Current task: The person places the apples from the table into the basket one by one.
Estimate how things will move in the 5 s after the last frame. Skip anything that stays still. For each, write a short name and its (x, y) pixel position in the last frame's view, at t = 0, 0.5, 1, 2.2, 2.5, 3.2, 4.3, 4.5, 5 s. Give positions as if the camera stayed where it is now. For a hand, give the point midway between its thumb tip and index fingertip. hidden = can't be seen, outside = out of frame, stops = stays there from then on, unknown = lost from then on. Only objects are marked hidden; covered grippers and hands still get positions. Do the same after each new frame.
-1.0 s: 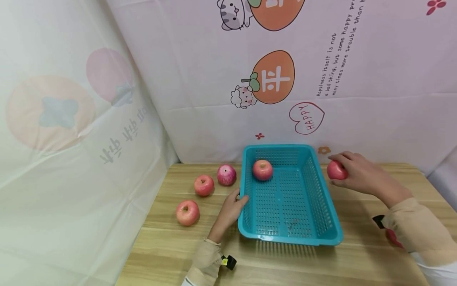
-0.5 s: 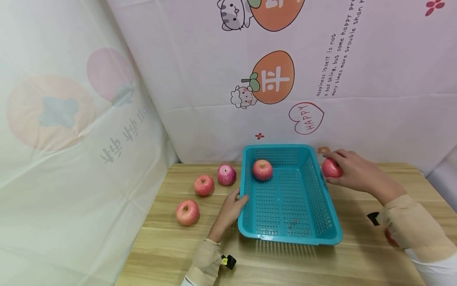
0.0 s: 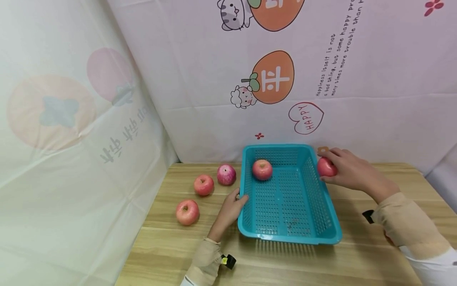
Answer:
red apple: (328, 167) (322, 167) (316, 167) (303, 169) (300, 171) (291, 173) (282, 179) (280, 181) (276, 183)
right hand: (324, 167) (319, 168) (312, 168) (300, 170) (296, 171) (288, 175) (279, 181) (277, 183) (273, 185)

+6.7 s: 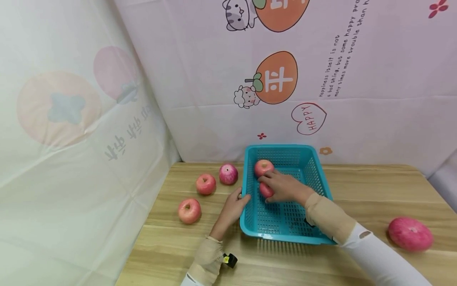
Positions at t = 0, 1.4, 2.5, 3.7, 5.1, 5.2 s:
right hand: (266, 190) (262, 194) (261, 193) (263, 192) (275, 186) (276, 186)

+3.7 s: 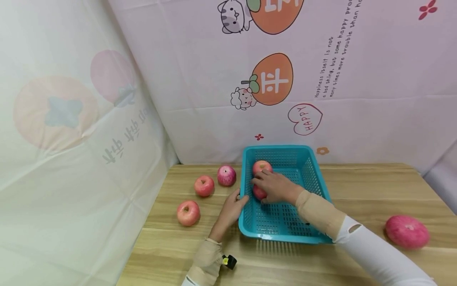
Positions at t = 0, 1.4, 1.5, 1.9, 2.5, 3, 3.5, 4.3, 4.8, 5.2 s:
right hand: (261, 192) (272, 186) (274, 186) (279, 184) (285, 182) (292, 183) (298, 183) (309, 183) (319, 183) (326, 182)

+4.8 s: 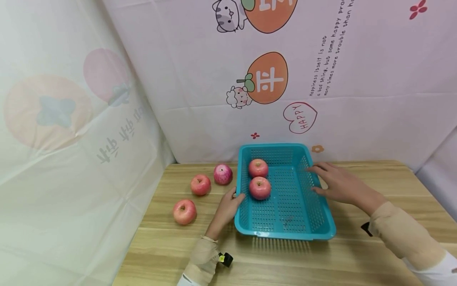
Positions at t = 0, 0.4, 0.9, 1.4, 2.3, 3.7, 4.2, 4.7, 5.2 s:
right hand: (314, 180) (320, 180) (331, 182) (336, 186) (348, 194) (373, 207) (383, 209) (384, 214) (384, 220)

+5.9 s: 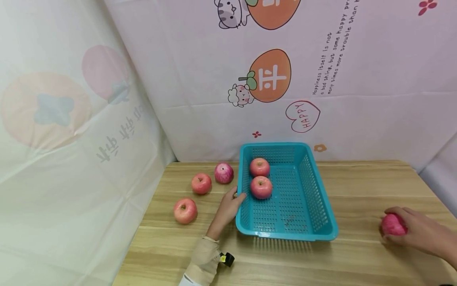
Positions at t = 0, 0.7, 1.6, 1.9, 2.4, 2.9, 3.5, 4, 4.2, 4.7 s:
oblong magenta fruit: (398, 227) (398, 226) (393, 218) (392, 215) (389, 210) (387, 207) (383, 204) (378, 201) (376, 200) (370, 197)
right hand: (389, 224) (388, 223) (384, 214) (383, 213) (381, 209) (378, 206) (374, 203) (369, 200) (366, 199) (360, 197)

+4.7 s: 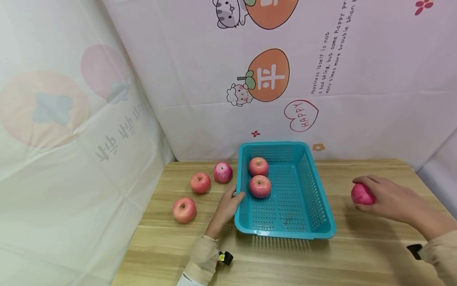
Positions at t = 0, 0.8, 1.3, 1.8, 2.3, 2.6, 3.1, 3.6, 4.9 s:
oblong magenta fruit: (368, 195) (360, 192) (354, 188) (347, 185) (342, 182) (337, 181) (329, 181) (321, 179) (302, 183)
right hand: (358, 195) (349, 193) (344, 189) (338, 185) (333, 184) (329, 183) (321, 181) (314, 180) (296, 185)

